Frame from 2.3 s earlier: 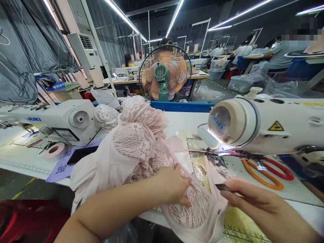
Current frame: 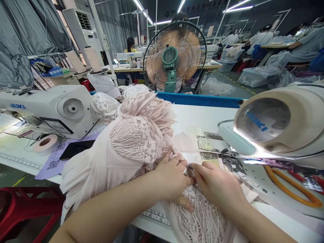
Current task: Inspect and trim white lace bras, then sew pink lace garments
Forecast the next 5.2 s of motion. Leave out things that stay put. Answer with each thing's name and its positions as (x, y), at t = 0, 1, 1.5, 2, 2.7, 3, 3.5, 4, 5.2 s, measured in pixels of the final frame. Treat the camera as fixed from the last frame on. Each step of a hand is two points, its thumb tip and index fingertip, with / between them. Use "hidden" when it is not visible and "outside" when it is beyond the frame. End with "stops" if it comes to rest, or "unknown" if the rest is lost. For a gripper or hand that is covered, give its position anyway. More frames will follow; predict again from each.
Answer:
pale pink lace bra: (197, 206) (200, 207) (199, 207) (202, 207) (204, 210) (206, 212) (206, 212) (207, 212) (215, 215)
small metal thread snips: (190, 169) (206, 182) (198, 175) (215, 187) (201, 180) (217, 192) (206, 183) (204, 180) (208, 184)
left hand: (195, 213)/(194, 179) (198, 213)/(197, 178) (199, 214)/(195, 178) (203, 196)/(194, 183) (210, 227)/(205, 191) (211, 227)/(210, 190) (210, 227)/(208, 190) (209, 227)/(207, 191) (227, 241)/(216, 193)
right hand: (199, 170)/(197, 174) (215, 187)/(213, 191) (207, 179)/(202, 178) (218, 190)/(224, 200) (210, 181)/(213, 191) (231, 198)/(233, 210) (218, 187)/(221, 197) (213, 182)/(218, 193) (221, 188)/(213, 187)

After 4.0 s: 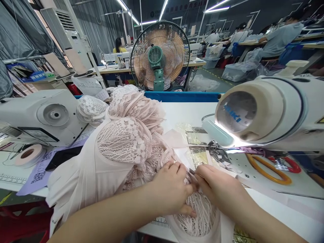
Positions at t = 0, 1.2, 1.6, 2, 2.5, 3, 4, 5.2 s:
pale pink lace bra: (197, 205) (205, 206) (205, 207) (207, 207) (207, 207) (208, 207) (199, 186) (180, 182)
small metal thread snips: (193, 173) (197, 177) (195, 175) (206, 183) (201, 178) (214, 187) (232, 190) (179, 164)
left hand: (199, 218)/(197, 184) (215, 229)/(205, 185) (214, 228)/(203, 187) (215, 229)/(206, 186) (215, 229)/(205, 186) (219, 236)/(205, 185) (193, 186)/(188, 164) (182, 204)/(181, 177)
right hand: (201, 174)/(206, 184) (208, 179)/(201, 179) (205, 178)/(198, 177) (220, 192)/(215, 193) (215, 186)/(209, 184) (228, 192)/(228, 201) (236, 197)/(244, 207) (184, 165)/(182, 170)

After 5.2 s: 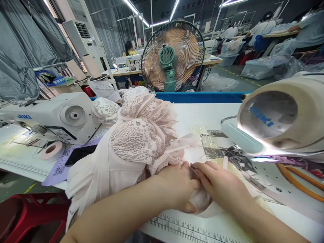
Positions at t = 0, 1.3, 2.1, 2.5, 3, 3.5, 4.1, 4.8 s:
pale pink lace bra: (195, 189) (199, 195) (199, 193) (199, 195) (202, 195) (203, 193) (202, 193) (202, 188)
small metal thread snips: (194, 169) (195, 171) (199, 174) (198, 173) (205, 180) (205, 177) (203, 175) (220, 194)
left hand: (198, 213)/(196, 183) (198, 213)/(199, 185) (198, 213)/(199, 184) (198, 213)/(199, 184) (198, 212)/(200, 182) (198, 212)/(201, 183) (197, 212)/(201, 184) (187, 186)/(193, 174)
right hand: (199, 171)/(197, 176) (203, 177)/(205, 184) (212, 184)/(211, 190) (207, 177)/(206, 183) (216, 188)/(215, 195) (216, 183)/(211, 187) (212, 181)/(211, 188) (229, 199)/(231, 208)

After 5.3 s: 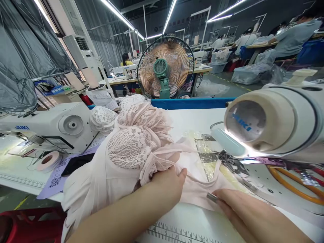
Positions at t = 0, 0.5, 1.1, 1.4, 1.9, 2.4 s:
pale pink lace bra: (193, 188) (192, 188) (186, 191) stops
small metal thread snips: (213, 198) (205, 178) hidden hidden hidden hidden
left hand: (172, 189)/(184, 168) (192, 223)/(184, 174) (190, 223)/(188, 179) (190, 223)/(187, 179) stops
right hand: (218, 199)/(215, 202) (205, 177)/(206, 184) (184, 171)/(182, 174) (184, 171)/(183, 175) (186, 172)/(184, 176) (188, 171)/(185, 177)

